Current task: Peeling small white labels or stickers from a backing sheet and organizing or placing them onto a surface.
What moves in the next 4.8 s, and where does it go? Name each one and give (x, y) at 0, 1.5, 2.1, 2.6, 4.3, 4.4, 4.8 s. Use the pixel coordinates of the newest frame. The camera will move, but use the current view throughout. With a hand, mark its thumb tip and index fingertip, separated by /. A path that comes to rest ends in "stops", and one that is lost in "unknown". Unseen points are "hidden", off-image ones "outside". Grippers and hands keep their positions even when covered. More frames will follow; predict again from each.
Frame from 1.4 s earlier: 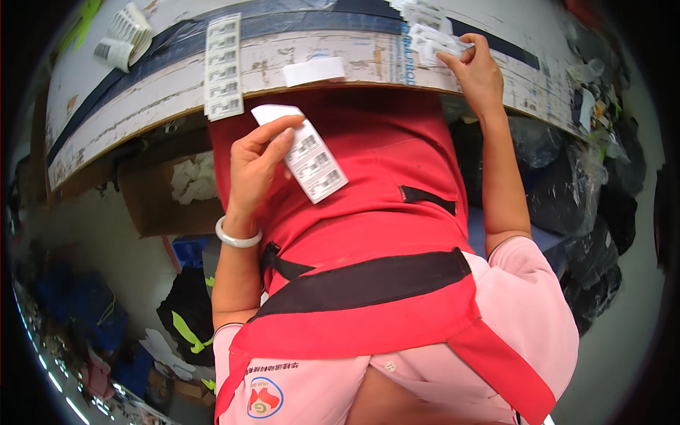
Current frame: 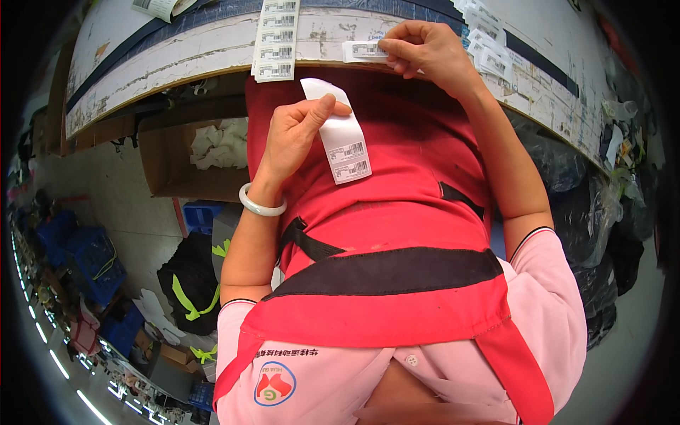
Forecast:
label backing sheet: (340, 132) (346, 126) (342, 115) (334, 120) hidden (339, 123) (338, 122)
small barcode label: (369, 50) (496, 55) hidden hidden hidden hidden hidden
small barcode label: (346, 152) (356, 147) (345, 125) (375, 49) (365, 51) (364, 51) (411, 51)
small barcode label: (351, 170) (362, 163) (361, 140) (344, 156) hidden (346, 159) (350, 157)
left hand: (330, 100)/(345, 112) (349, 124)/(357, 111) (352, 131)/(358, 125) (328, 104)/(348, 121) unknown
right hand: (384, 43)/(384, 47) (486, 63)/(500, 59) (370, 116)/(368, 115) (390, 41)/(389, 46) (376, 43)/(381, 50) (374, 43)/(381, 50) (433, 44)/(428, 49)

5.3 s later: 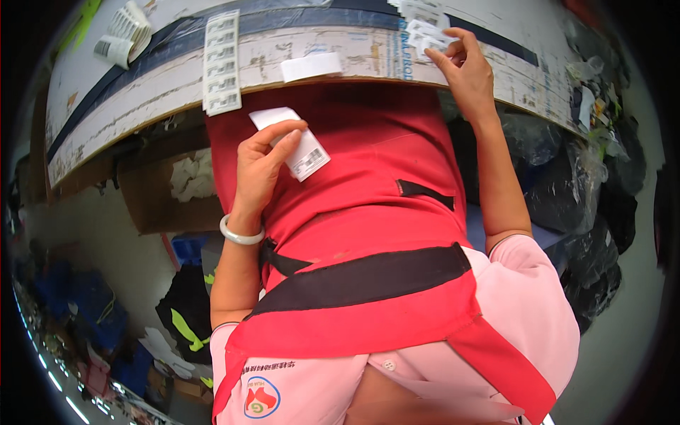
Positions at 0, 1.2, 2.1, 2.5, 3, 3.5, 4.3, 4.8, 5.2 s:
label backing sheet: (292, 141) (284, 136) (287, 138) (289, 136) (286, 145) (273, 156) (207, 192) (201, 204) hidden
small barcode label: (308, 163) (309, 64) (306, 65) (318, 61) (434, 51) hidden hidden hidden hidden
blank white tag: hidden hidden hidden hidden (349, 113) (336, 114) (369, 56) stops
left hand: (295, 135)/(302, 126) (277, 126)/(302, 139) (283, 128)/(302, 140) (288, 129)/(307, 142) (284, 138)/(301, 146) (273, 155)/(284, 152) (196, 187)/(200, 179) (191, 200)/(193, 195) (191, 203)/(186, 201)
right hand: (434, 51)/(441, 49) (324, 52)/(325, 58) (315, 56)/(321, 59) (335, 51)/(337, 55) (445, 54)/(454, 53) (353, 112)/(347, 105) (394, 75)/(393, 61) (382, 67)/(383, 56) (385, 66)/(379, 55)

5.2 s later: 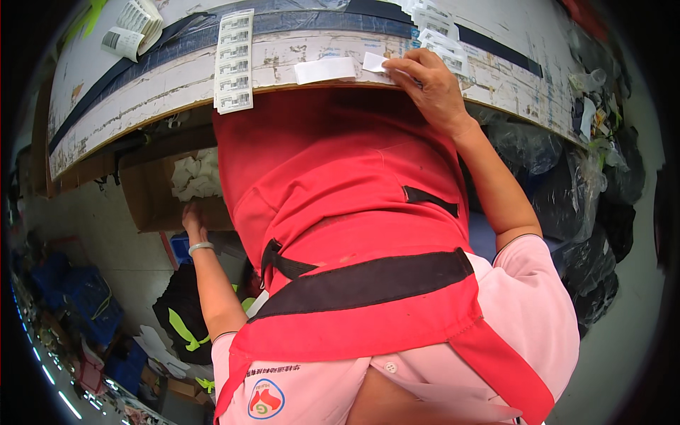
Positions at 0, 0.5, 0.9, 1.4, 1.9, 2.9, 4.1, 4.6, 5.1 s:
label backing sheet: (234, 61) (234, 61) (237, 60) (251, 168) (279, 183) (316, 166) (298, 156) stops
small barcode label: hidden hidden hidden (235, 127) (282, 139) (322, 118) (389, 61) (378, 71) (376, 70)
small barcode label: hidden hidden hidden (252, 160) (282, 180) (322, 157) (299, 144) stops
small barcode label: hidden hidden hidden (257, 177) (280, 198) (314, 178) (297, 164) stops
small barcode label: hidden hidden hidden (262, 193) (278, 215) (306, 198) (296, 183) stops
small barcode label: hidden hidden hidden (267, 209) (275, 230) (300, 215) (294, 201) (295, 193) (298, 195)
left hand: (194, 200)/(189, 198) (195, 160)/(194, 154) (210, 141)/(213, 131) (248, 135)/(263, 129) (286, 143)/(296, 142) (326, 134)/(325, 135) (292, 121)/(298, 122) stops
right hand: (397, 74)/(391, 62) (286, 109)/(277, 89) (256, 97)/(247, 92) (282, 169)/(280, 158) (307, 132)/(302, 138) (343, 109)/(339, 112) (405, 59)/(400, 59) (389, 65)/(388, 69) (384, 64)/(386, 69)

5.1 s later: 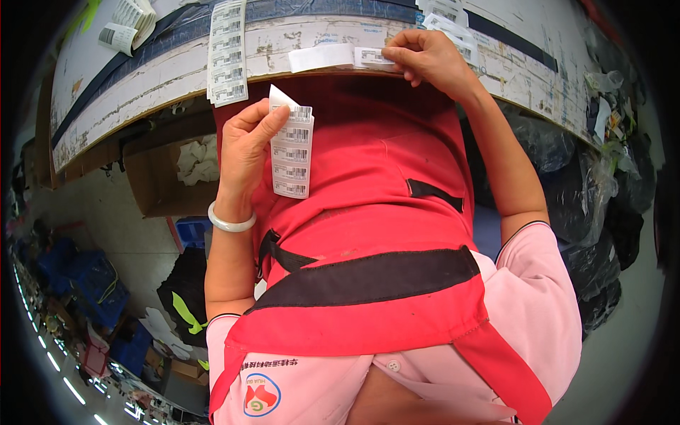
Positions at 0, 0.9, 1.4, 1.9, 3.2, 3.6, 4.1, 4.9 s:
blank white tag: (376, 60) (376, 60) (393, 59) (451, 49) hidden hidden hidden hidden
small barcode label: (377, 56) (376, 56) (390, 57) (448, 48) hidden hidden hidden hidden
small barcode label: (296, 113) (301, 117) (299, 118) hidden (291, 112) (322, 57) (320, 57) (325, 54)
small barcode label: (291, 189) (294, 192) (293, 194) hidden (290, 184) (301, 184) (302, 183) (306, 183)
right hand: (385, 50)/(387, 55) (384, 51)/(387, 58) (407, 45)/(406, 52) (451, 50)/(467, 48) (309, 116)/(310, 110) (338, 50)/(337, 53) (335, 46)/(337, 51) (343, 44)/(346, 48)

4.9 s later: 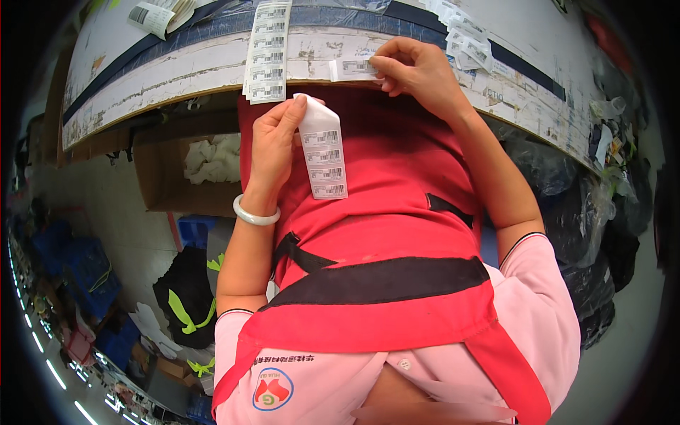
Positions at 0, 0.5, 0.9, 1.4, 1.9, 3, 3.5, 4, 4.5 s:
label backing sheet: (323, 149) (321, 153) (326, 150) (326, 150) (322, 145) (322, 144) (322, 145) (329, 139) (333, 130)
small barcode label: (359, 68) (466, 59) hidden hidden hidden hidden hidden hidden hidden
small barcode label: (321, 138) (319, 141) (324, 139) (321, 135) (356, 74) (352, 70) (350, 71) (468, 58) hidden
small barcode label: (324, 156) (323, 160) (328, 158) (332, 164) (325, 156) (323, 152) (324, 150) (330, 140) (339, 134)
small barcode label: (327, 174) (327, 179) (331, 177) (337, 177) (328, 169) (325, 167) (325, 166) (341, 156) (349, 151)
small barcode label: (330, 191) (330, 197) (335, 194) (341, 184) (331, 181) (327, 181) (327, 182) (351, 171) (359, 163)
left hand: (298, 100)/(317, 106) (295, 103)/(313, 109) (301, 100)/(316, 101) (332, 149)/(335, 129) (314, 115)/(331, 127) (312, 108)/(331, 118) (312, 107)/(330, 115) (315, 128)/(323, 115) (327, 127)/(333, 113)
right hand: (378, 61)/(378, 65) (475, 61)/(488, 61) (351, 135)/(351, 136) (340, 136)/(341, 140) (373, 69)/(370, 71) (366, 61)/(367, 67) (361, 62)/(364, 68) (472, 60)/(478, 61) (358, 137)/(357, 136)

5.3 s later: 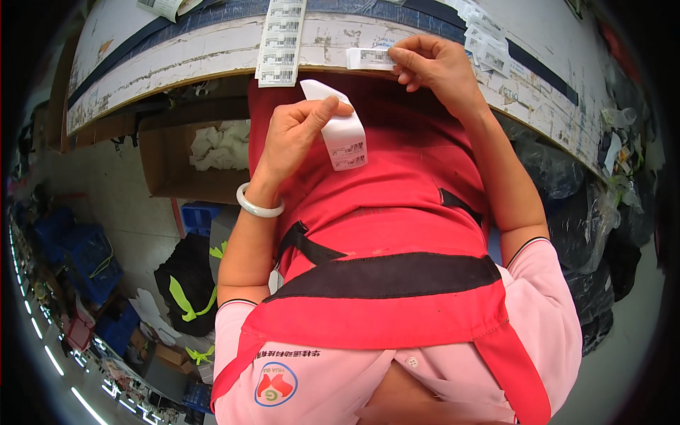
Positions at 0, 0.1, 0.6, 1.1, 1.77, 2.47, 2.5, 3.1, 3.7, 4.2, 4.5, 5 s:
label backing sheet: (340, 124) (341, 124) (342, 126) (344, 126) (344, 116) (337, 115) (337, 114) (337, 115) (339, 118) (339, 115) (344, 120) (329, 105)
small barcode label: (376, 56) (373, 55) (371, 59) (369, 57) (491, 54) hidden hidden hidden hidden hidden hidden hidden
small barcode label: (347, 150) (347, 149) (348, 150) (349, 148) (355, 140) (342, 127) (343, 125) (372, 57) (370, 58) (420, 50) (491, 60) hidden
small barcode label: (350, 163) (349, 162) (350, 163) (351, 163) (361, 152) (358, 144) (358, 140) (352, 153) (353, 155) (360, 150) (369, 148) (357, 128)
left hand: (331, 100)/(347, 112) (333, 102)/(346, 112) (337, 105)/(349, 112) (338, 106)/(350, 112) (348, 124)/(354, 108) (346, 127)/(351, 124) (342, 124)/(350, 124) (336, 106)/(348, 119) (339, 109)/(351, 121) (346, 122)/(351, 116) (356, 131)/(359, 114) (359, 137)/(363, 124)
right hand: (394, 52)/(391, 54) (391, 51)/(388, 53) (387, 52)/(387, 57) (382, 51)/(383, 55) (486, 59)/(502, 58) (369, 113)/(369, 113) (371, 110)/(370, 110) (390, 51)/(389, 55) (384, 51)/(385, 56) (446, 48)/(439, 49) (494, 64)/(505, 65) (375, 137)/(373, 140)

